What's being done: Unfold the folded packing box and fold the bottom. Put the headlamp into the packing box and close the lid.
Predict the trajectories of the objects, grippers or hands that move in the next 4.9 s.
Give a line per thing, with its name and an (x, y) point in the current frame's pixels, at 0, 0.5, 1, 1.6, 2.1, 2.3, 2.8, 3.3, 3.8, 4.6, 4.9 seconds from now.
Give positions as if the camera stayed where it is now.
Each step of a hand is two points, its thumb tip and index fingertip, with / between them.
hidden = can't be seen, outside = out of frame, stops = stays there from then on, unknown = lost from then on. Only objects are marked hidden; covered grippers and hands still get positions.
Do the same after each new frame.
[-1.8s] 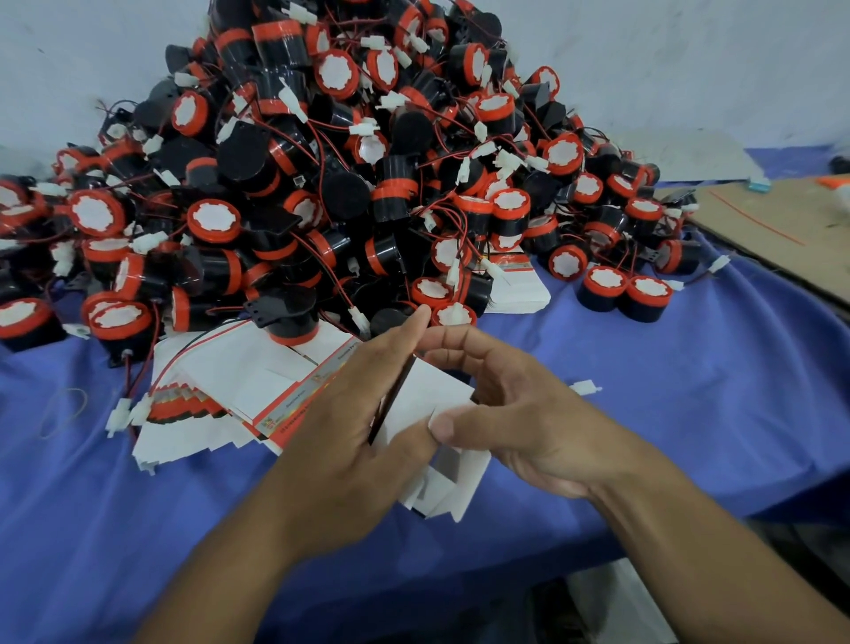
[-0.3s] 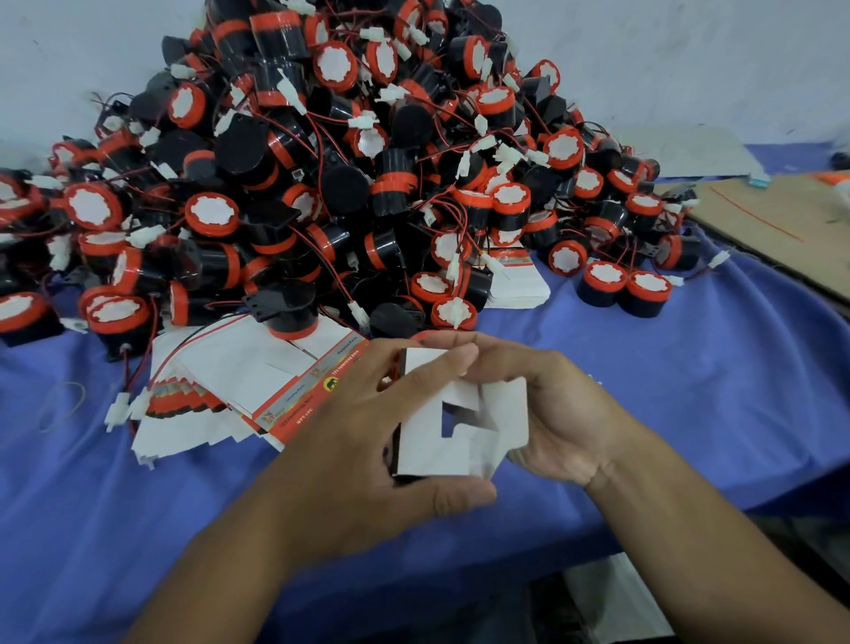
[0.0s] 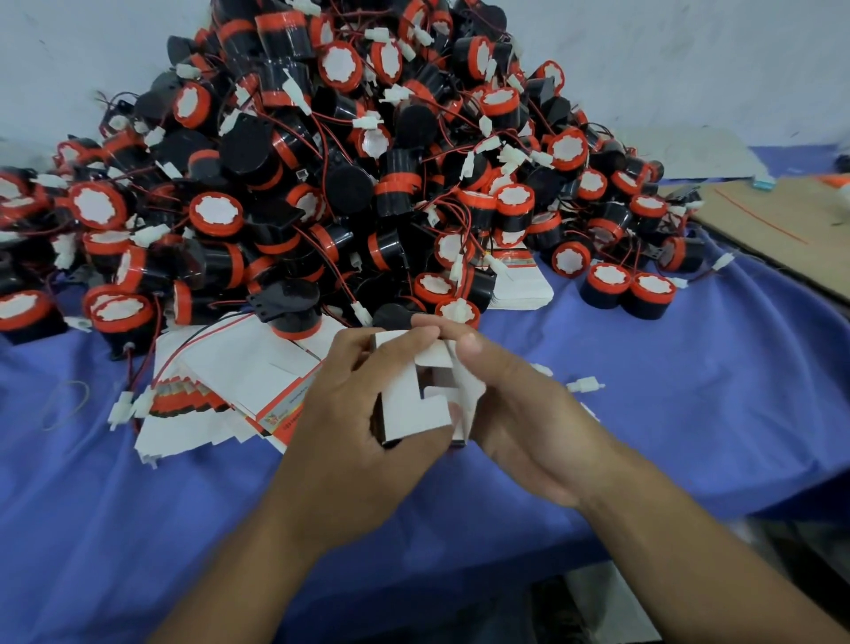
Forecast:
red and white packing box: (422, 389) (428, 397) (418, 396) (426, 406) (425, 406) (424, 405) (434, 434) (431, 383) (423, 378) (364, 408) (428, 430)
black and red headlamp: hidden hidden hidden hidden hidden hidden hidden hidden hidden (431, 342) (539, 286)
left hand: (449, 412)/(438, 331) (469, 424)/(447, 329) (456, 425)/(427, 329) (465, 436)/(433, 343) (465, 437)/(429, 337) (468, 435)/(423, 333) (456, 479)/(440, 336) (429, 432)/(395, 380) (418, 433)/(398, 391) (332, 473)/(331, 389) (408, 489)/(403, 415)
right hand: (458, 340)/(409, 325) (436, 354)/(396, 353) (433, 357)/(410, 318) (436, 379)/(405, 374) (436, 364)/(429, 306) (422, 388)/(419, 320) (420, 482)/(429, 311) (434, 439)/(469, 385) (432, 430)/(474, 391) (422, 372)/(432, 332) (512, 294)/(564, 275)

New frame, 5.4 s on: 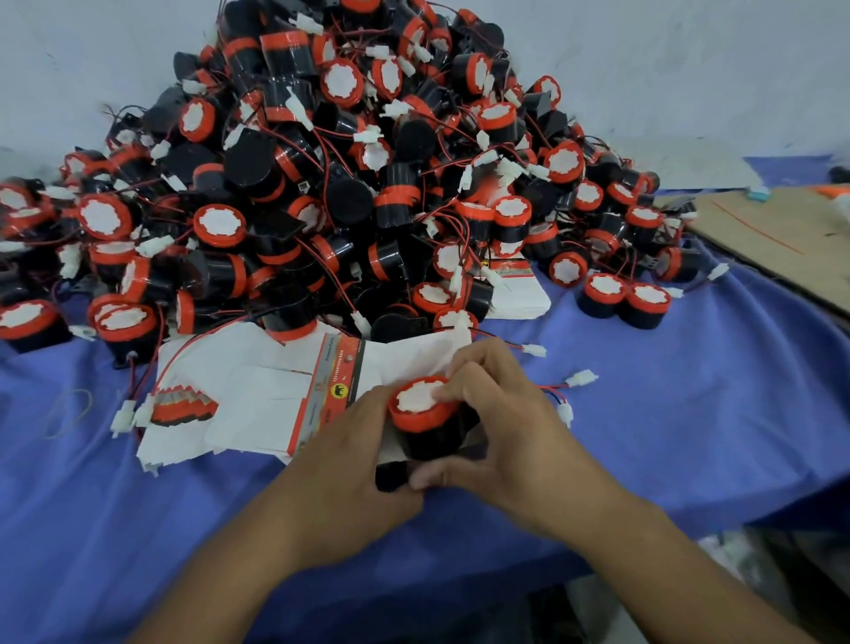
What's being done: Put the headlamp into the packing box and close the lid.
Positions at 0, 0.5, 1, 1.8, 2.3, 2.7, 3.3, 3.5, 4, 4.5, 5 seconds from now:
red and white packing box: (425, 428) (418, 430) (429, 429) (437, 424) (438, 430) (444, 432) (443, 429) (446, 431) (446, 429) (444, 425) (437, 413)
black and red headlamp: (428, 416) (421, 419) (434, 422) (434, 428) (432, 432) (438, 431) (438, 431) (439, 432) (438, 429) (438, 427) (434, 414)
left hand: (425, 483)/(428, 378) (423, 478)/(429, 371) (423, 479)/(459, 403) (431, 472)/(444, 416) (434, 479)/(448, 415) (439, 483)/(450, 417) (441, 477)/(453, 419) (443, 477)/(453, 420) (441, 474)/(455, 418) (454, 453)/(455, 412) (458, 437)/(390, 380)
right hand: (406, 475)/(433, 403) (425, 437)/(441, 430) (444, 436)/(444, 450) (485, 388)/(466, 385) (491, 417)/(447, 412) (509, 398)/(474, 415) (485, 404)/(474, 419) (473, 415)/(464, 438) (460, 397)/(502, 453) (460, 403)/(466, 415) (456, 390)/(488, 361)

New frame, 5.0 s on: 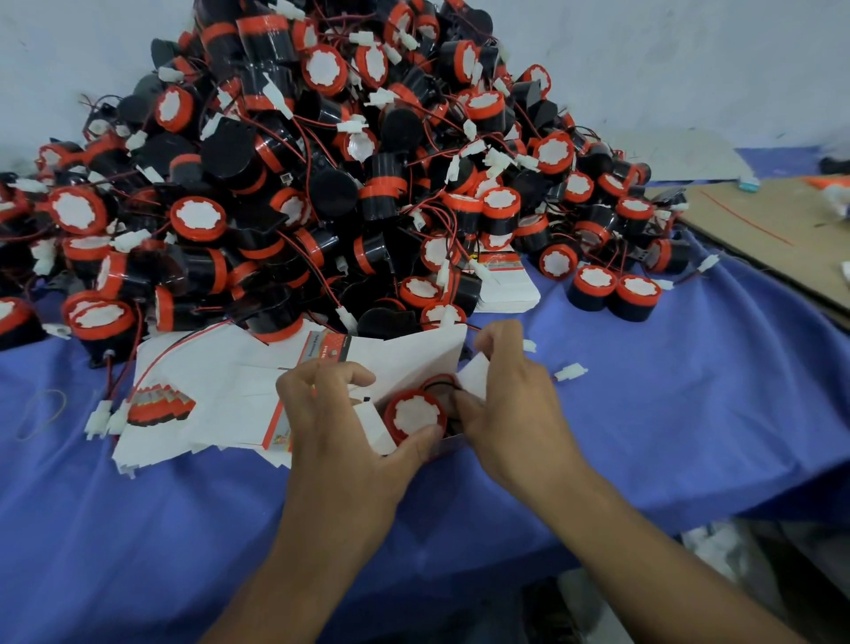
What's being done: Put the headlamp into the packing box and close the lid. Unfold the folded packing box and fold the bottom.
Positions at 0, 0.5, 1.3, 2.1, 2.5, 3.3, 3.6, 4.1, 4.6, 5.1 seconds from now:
left hand: (444, 434)/(373, 377) (418, 411)/(404, 378) (410, 407)/(373, 314) (419, 428)/(421, 385) (396, 419)/(411, 388) (373, 439)/(394, 398) (378, 439)/(393, 401) unknown
right hand: (442, 386)/(475, 355) (436, 380)/(465, 380) (442, 399)/(458, 319) (434, 416)/(423, 381) (439, 414)/(418, 381) (434, 434)/(420, 389) (433, 430)/(414, 384) unknown

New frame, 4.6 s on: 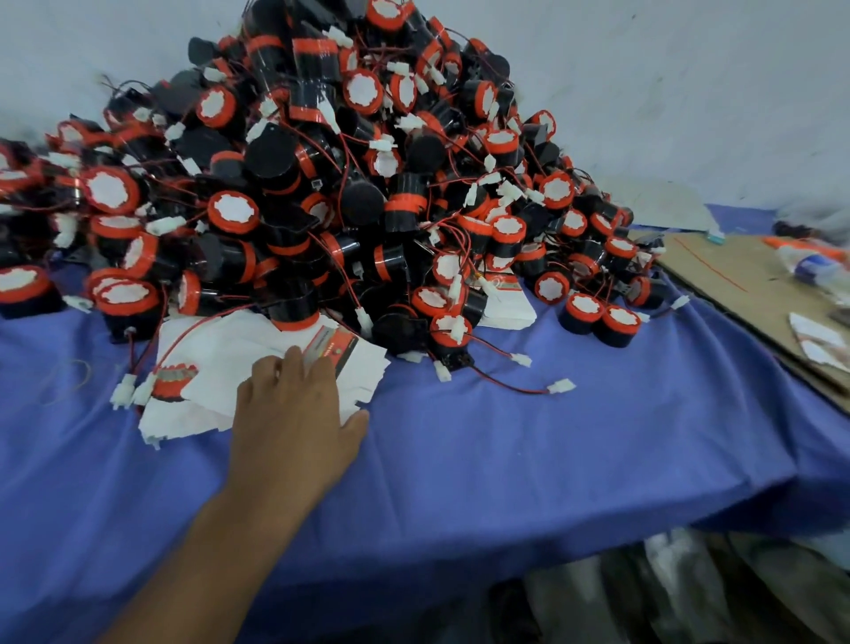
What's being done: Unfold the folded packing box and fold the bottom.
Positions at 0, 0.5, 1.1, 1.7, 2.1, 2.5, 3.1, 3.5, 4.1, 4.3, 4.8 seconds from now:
red and white packing box: hidden hidden (448, 334) (439, 361) (414, 345) (426, 374) (442, 372) (455, 356) (453, 388) (455, 391) (462, 415)

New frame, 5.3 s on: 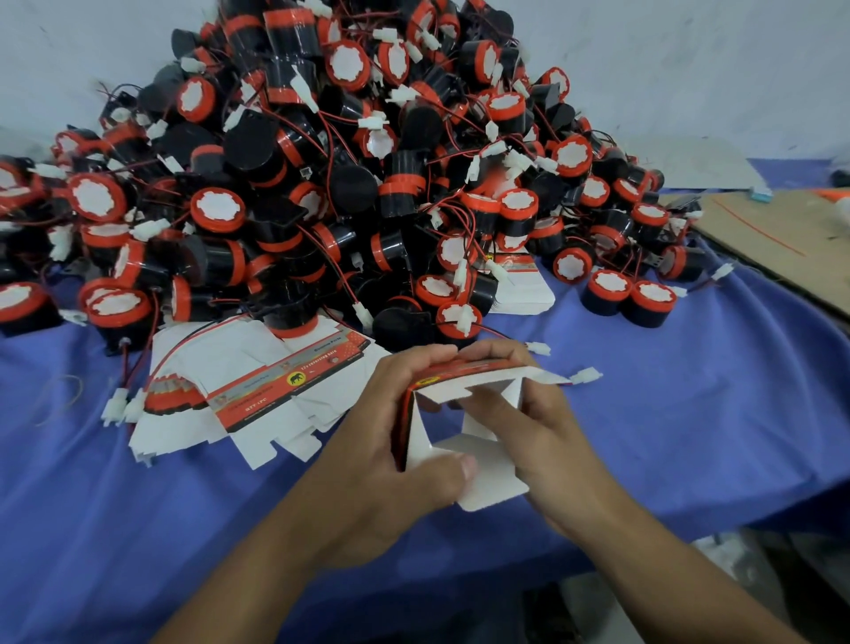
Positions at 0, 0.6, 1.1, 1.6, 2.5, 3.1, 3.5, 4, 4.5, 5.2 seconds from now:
red and white packing box: (465, 425) (467, 423) (450, 424) (438, 414) (477, 415) (484, 400) (463, 412) (455, 414) stops
left hand: (463, 466)/(472, 353) (487, 485)/(477, 350) (457, 419)/(451, 358) (422, 386)/(442, 364) (476, 418)/(461, 342) (509, 454)/(456, 320) (495, 459)/(457, 343) (489, 453)/(436, 347) (487, 456)/(439, 346) (494, 447)/(439, 353)
right hand: (457, 392)/(451, 366) (481, 382)/(460, 360) (445, 414)/(438, 366) (504, 357)/(441, 343) (545, 342)/(466, 357) (487, 358)/(468, 341) (498, 367)/(453, 341) (460, 398)/(451, 328) (464, 392)/(452, 331) (466, 389)/(461, 323)

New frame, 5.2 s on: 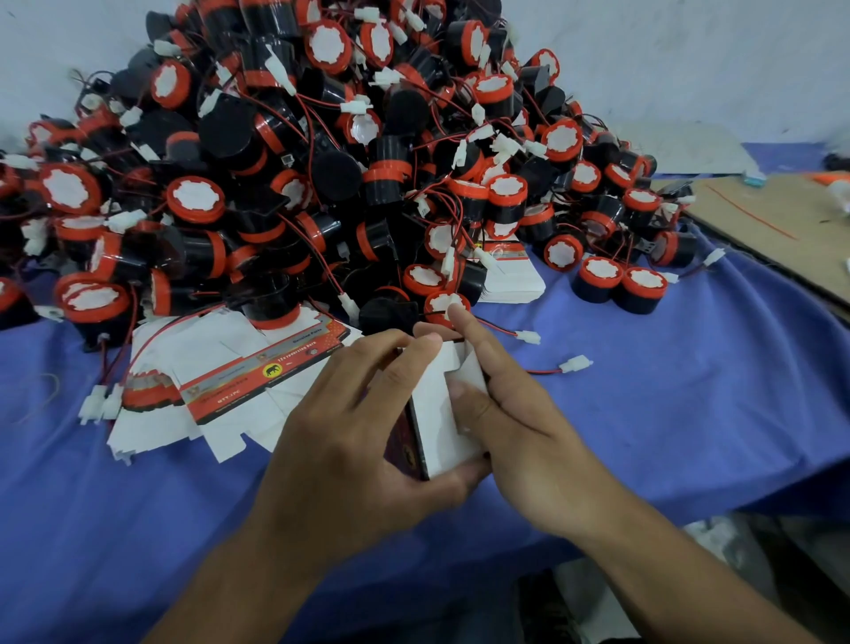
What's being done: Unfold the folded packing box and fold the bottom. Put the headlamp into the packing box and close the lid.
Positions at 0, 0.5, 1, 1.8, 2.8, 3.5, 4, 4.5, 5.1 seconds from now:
red and white packing box: (441, 406) (436, 398) (448, 402) (429, 393) (398, 379) (404, 403) (406, 403) (406, 401) (410, 431)
black and red headlamp: (388, 313) (388, 313) (388, 313) (388, 313) hidden hidden (468, 281) (430, 279) (370, 392)
left hand: (479, 438)/(423, 342) (473, 432)/(417, 323) (484, 450)/(433, 326) (404, 454)/(388, 412) (390, 432)/(366, 370) (375, 460)/(371, 384) (379, 455)/(372, 380) (379, 456)/(372, 370) (377, 454)/(372, 346)
right hand: (451, 379)/(446, 312) (458, 373)/(434, 313) (439, 394)/(428, 369) (461, 471)/(483, 450) (463, 320)/(476, 313) (433, 365)/(431, 334) (506, 291)/(504, 312) (496, 334)/(478, 328) (466, 413)/(439, 425)

